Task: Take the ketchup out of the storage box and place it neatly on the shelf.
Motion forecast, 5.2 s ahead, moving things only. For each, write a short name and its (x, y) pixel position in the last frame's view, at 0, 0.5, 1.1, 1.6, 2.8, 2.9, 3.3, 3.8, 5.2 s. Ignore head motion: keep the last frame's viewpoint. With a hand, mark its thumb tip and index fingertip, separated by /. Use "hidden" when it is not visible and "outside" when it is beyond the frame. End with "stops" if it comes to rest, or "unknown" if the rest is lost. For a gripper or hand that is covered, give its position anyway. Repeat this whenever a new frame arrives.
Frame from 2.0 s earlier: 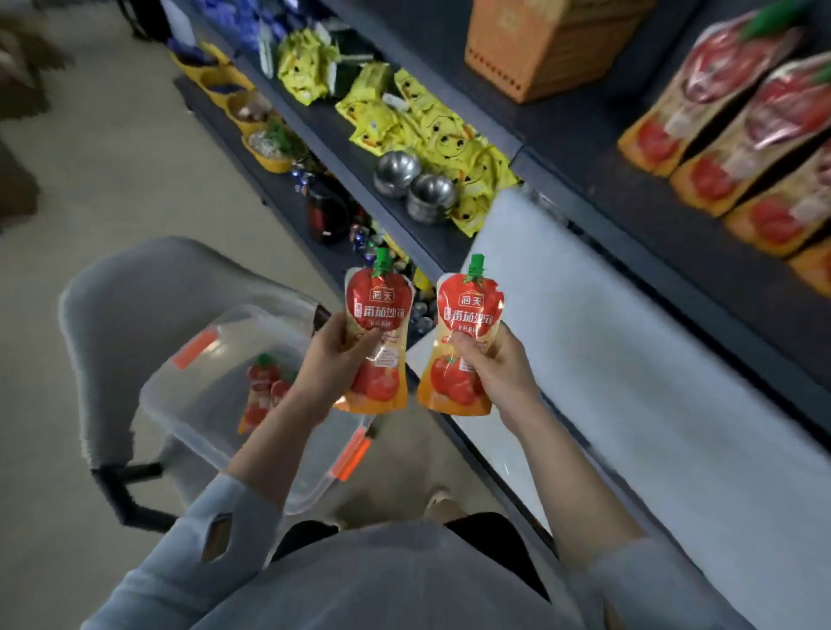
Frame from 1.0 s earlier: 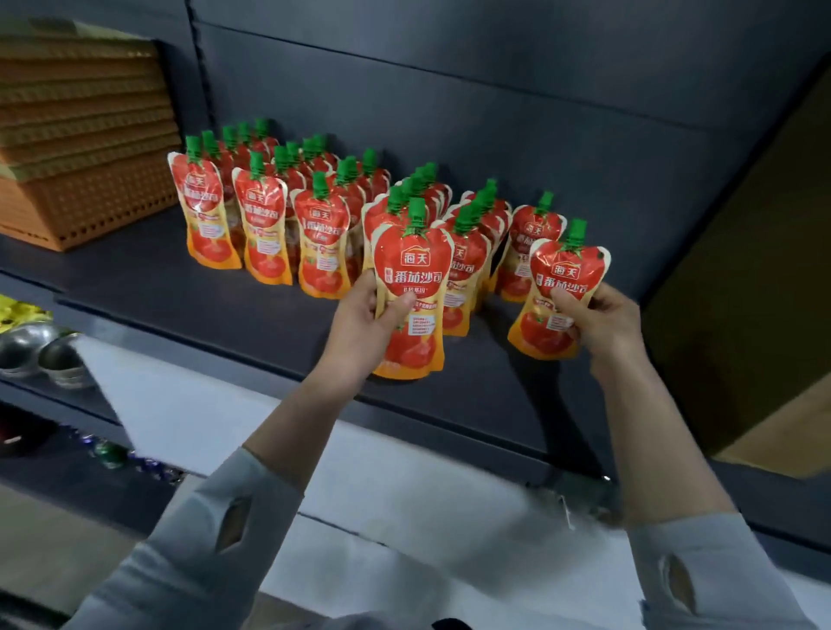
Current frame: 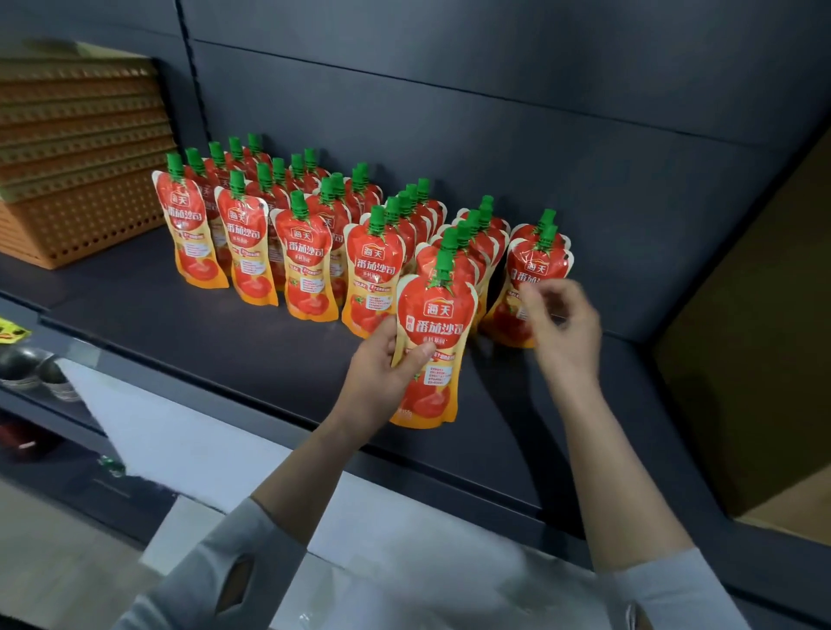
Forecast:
red ketchup pouch with green cap: (432, 344) (526, 354) (526, 304) (531, 282) stops
red ketchup pouch with green cap: outside outside outside outside outside outside outside outside (115, 546)
left hand: (432, 344)/(424, 320) (502, 382)/(491, 340) (509, 386)/(504, 335) (489, 394)/(494, 351) outside outside outside outside outside
right hand: (526, 286)/(531, 290) (555, 316)/(564, 318) (553, 271)/(556, 270) (550, 289)/(571, 269) outside outside outside outside (110, 494)/(133, 479)

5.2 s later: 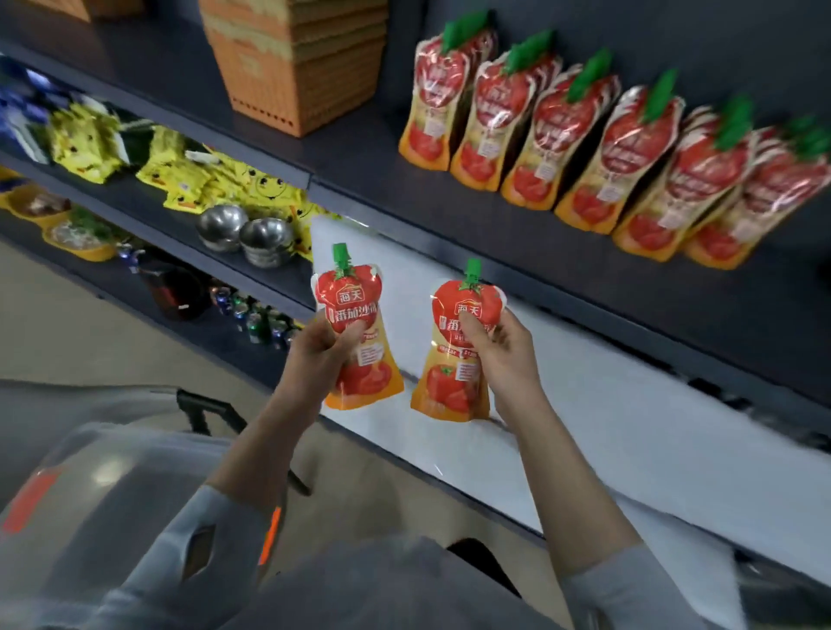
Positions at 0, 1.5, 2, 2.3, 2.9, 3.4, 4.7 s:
red ketchup pouch with green cap: (353, 335) (713, 239) (768, 247) (764, 226) (757, 220) (763, 220) (765, 214)
red ketchup pouch with green cap: (461, 348) (764, 213) (786, 175) stops
left hand: (363, 328)/(360, 328) (732, 234)/(734, 209) (751, 263)/(740, 226) (726, 299)/(729, 249) (719, 296)/(724, 243) (731, 283)/(730, 225) (671, 223)/(654, 170)
right hand: (461, 311)/(464, 305) (796, 199)/outside (813, 210)/(821, 210) (813, 197)/(812, 197) (807, 190)/(808, 189) (816, 163)/(803, 162) (790, 191)/(791, 174)

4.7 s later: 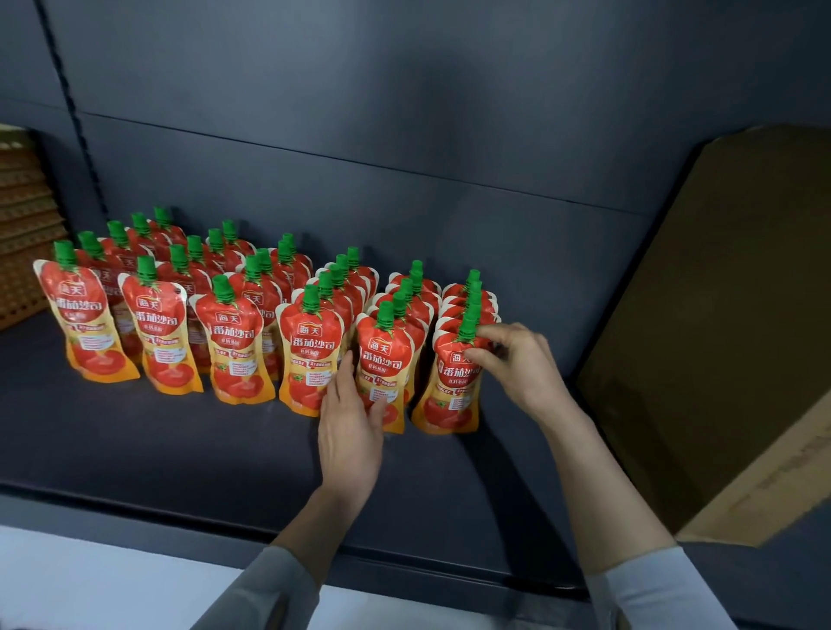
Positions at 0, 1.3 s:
left hand: (384, 398)/(346, 351) (315, 306)/(308, 278)
right hand: (465, 354)/(465, 335) (391, 335)/(393, 321)

